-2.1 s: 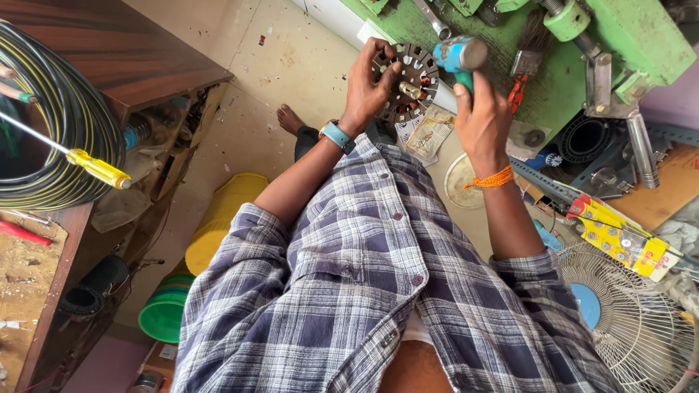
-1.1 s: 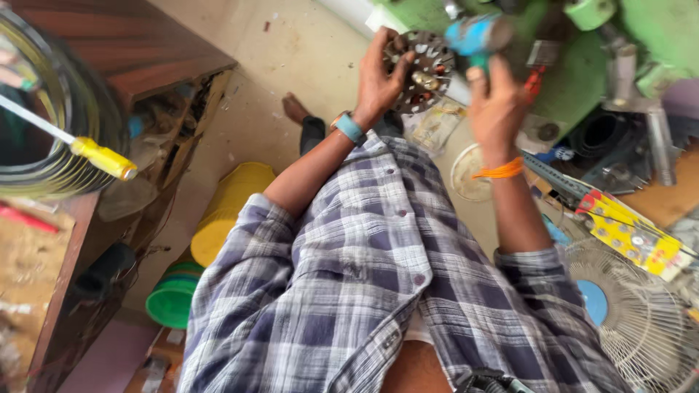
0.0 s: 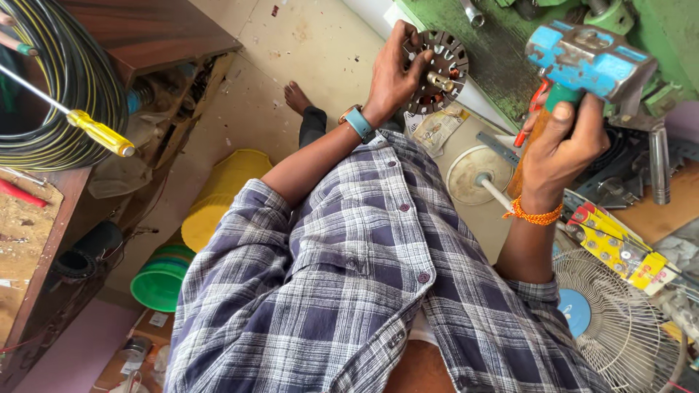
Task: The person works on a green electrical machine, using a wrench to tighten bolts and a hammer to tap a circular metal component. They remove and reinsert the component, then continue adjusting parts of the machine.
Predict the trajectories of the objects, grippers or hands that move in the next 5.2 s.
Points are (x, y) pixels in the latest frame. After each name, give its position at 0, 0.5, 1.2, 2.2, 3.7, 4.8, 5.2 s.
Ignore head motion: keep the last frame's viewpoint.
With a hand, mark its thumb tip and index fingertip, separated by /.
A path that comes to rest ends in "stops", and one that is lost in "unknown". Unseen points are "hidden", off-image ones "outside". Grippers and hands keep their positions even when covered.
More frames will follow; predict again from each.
blue-headed hammer with wooden handle: (568, 93) (506, 63) (521, 76) (459, 50) (495, 41) (469, 60) (496, 61)
right hand: (568, 100)/(556, 93) (505, 77)/(511, 72) (518, 83)/(522, 77) (479, 61)/(491, 45) (505, 53)/(521, 41) (492, 60)/(504, 47) (502, 64)/(509, 63)

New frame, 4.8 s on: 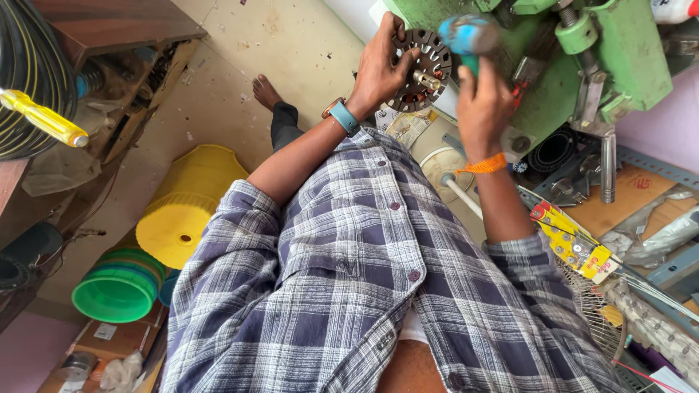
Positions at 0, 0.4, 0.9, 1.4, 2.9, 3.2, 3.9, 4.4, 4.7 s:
blue-headed hammer with wooden handle: (469, 55) (508, 55) (459, 49) (465, 44) (503, 61) (512, 78) (477, 101) stops
round slotted metal stator with shaft: (417, 71) (417, 69) (417, 71) (417, 76) (415, 68) (407, 79) (418, 89) (438, 84) (455, 70)
left hand: (415, 50)/(396, 32) (417, 50)/(398, 31) (421, 51)/(402, 31) (418, 52)/(398, 35) (409, 49)/(390, 28) (408, 58)/(384, 23) (424, 67)/(398, 29) (440, 67)/(413, 24) (443, 60)/(423, 17)
right hand: (476, 60)/(487, 47) (487, 64)/(493, 63) (469, 59)/(480, 55) (464, 61)/(477, 48) (495, 75)/(499, 67) (507, 84)/(510, 81) (520, 83)/(520, 76) (445, 112)/(446, 87) (464, 91)/(483, 69)

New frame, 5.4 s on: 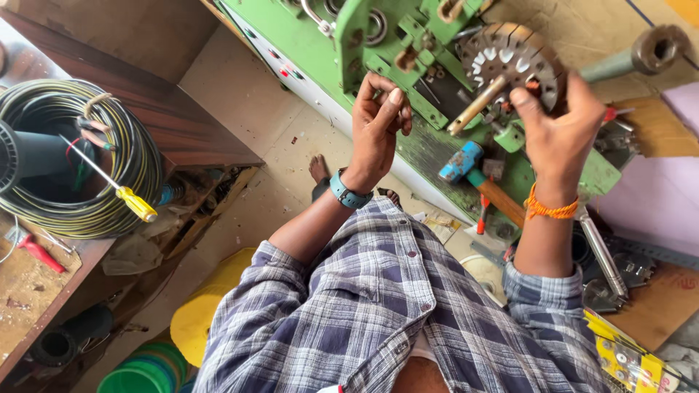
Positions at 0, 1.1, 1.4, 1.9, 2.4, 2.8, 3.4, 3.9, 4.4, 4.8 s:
round slotted metal stator with shaft: (509, 74) (496, 46) (495, 53) (485, 62) (488, 80) (501, 85) (517, 101) (510, 93) (518, 99) (512, 98)
left hand: (395, 91)/(391, 90) (324, 86)/(322, 86) (319, 86)/(317, 86) (334, 68)/(334, 66) (409, 68)/(411, 45) (461, 77)/(463, 64) (468, 90)/(466, 46) (463, 85)/(466, 48) (462, 90)/(469, 50) (463, 91)/(464, 46)
right hand: (513, 91)/(532, 85) (490, 41)/(499, 12) (483, 43)/(492, 10) (473, 62)/(485, 22) (483, 66)/(491, 39) (473, 63)/(485, 40) (499, 76)/(508, 57) (486, 63)/(496, 48) (499, 68)/(505, 52) (488, 66)/(497, 50)

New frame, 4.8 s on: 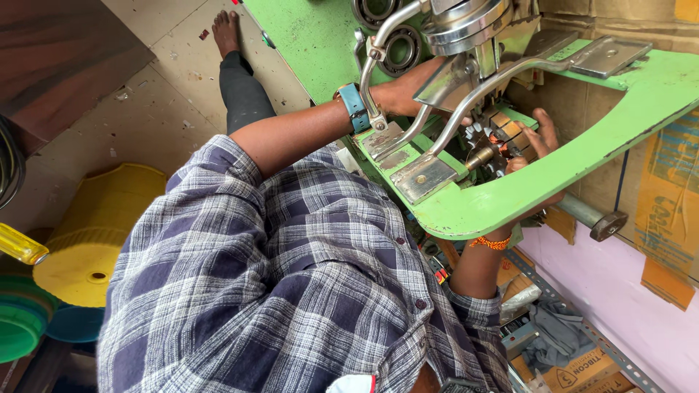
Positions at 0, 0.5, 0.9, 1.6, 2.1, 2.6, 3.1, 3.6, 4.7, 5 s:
blue-headed hammer with wooden handle: (443, 245) (443, 245) (443, 245) (443, 245) (443, 245) (443, 245) (443, 245) (443, 245) (479, 223) (504, 256)
round slotted metal stator with shaft: (497, 143) (491, 144) (489, 144) (489, 140) (482, 117) stops
chrome clamp lever handle: (505, 283) (505, 283) (505, 283) (505, 283) (505, 283) (505, 283) (475, 283) (537, 232) (586, 288) (586, 288)
left hand: (460, 125)/(474, 63) (447, 112)/(460, 78) (452, 109)/(464, 79) (448, 99)/(455, 59) (406, 59)/(422, 48) (357, 34)/(389, 22) (364, 38)/(376, 19) (479, 265)/(476, 256) (445, 254)/(438, 249) (449, 258)/(447, 251)
right hand: (521, 153)/(529, 127) (509, 154)/(521, 126) (502, 157)/(517, 125) (502, 165)/(520, 132) (553, 171)/(547, 136) (493, 275)/(476, 271) (473, 283)/(458, 276) (510, 226)/(503, 225) (432, 226)/(450, 224) (444, 254)/(465, 251)

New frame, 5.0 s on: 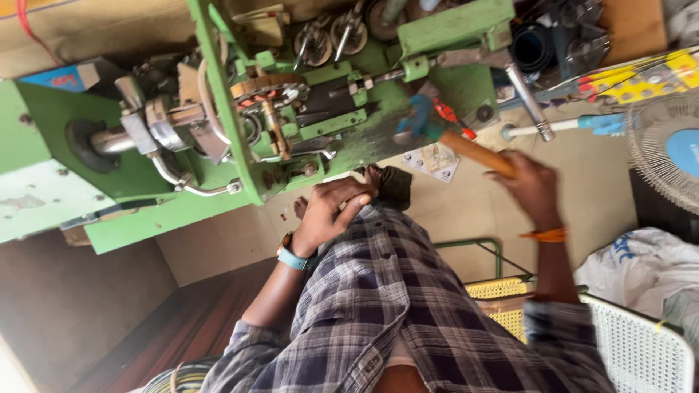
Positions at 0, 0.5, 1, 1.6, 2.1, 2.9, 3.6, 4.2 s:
blue-headed hammer with wooden handle: (454, 142) (515, 138) (524, 183) (464, 138) (415, 116) (404, 103) (418, 88) (391, 109)
paintbrush with red-orange handle: (443, 110) (443, 110) (452, 119) (421, 170) (385, 171) (380, 169) (402, 155) (431, 141)
left hand: (370, 197)/(373, 191) (360, 189)/(360, 184) (455, 141)/(466, 128) (405, 183)/(414, 162) (371, 182)/(379, 165) (354, 182)/(359, 173) (384, 165)/(390, 152) (421, 149)/(442, 134)
right hand: (486, 171)/(504, 149) (515, 187)/(542, 164) (512, 228)/(532, 211) (483, 177)/(497, 154) (472, 144)/(472, 134) (430, 112)/(430, 101) (391, 116)/(413, 102) (464, 148)/(452, 142)

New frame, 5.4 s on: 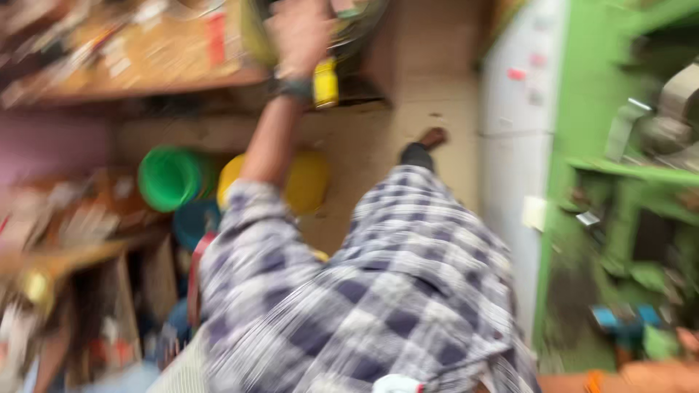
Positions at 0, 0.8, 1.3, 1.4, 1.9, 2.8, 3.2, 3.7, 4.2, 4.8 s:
chrome clamp lever handle: hidden (628, 388) outside outside (621, 283) stops
bent chrome winding arm: (625, 126) (625, 126) (625, 126) (625, 126) (625, 126) (625, 126) (625, 126) (625, 126) (676, 73) outside
left hand: (334, 20)/(322, 7) (582, 146)/(595, 136) (605, 137)/(628, 116) (590, 141)/(614, 124) (581, 147)/(568, 148) (672, 106)/(667, 103) (675, 82)/(686, 85) (667, 81)/(681, 75) unknown
right hand: outside outside/(597, 379) outside/(649, 380) outside/(654, 384) outside outside outside outside outside outside

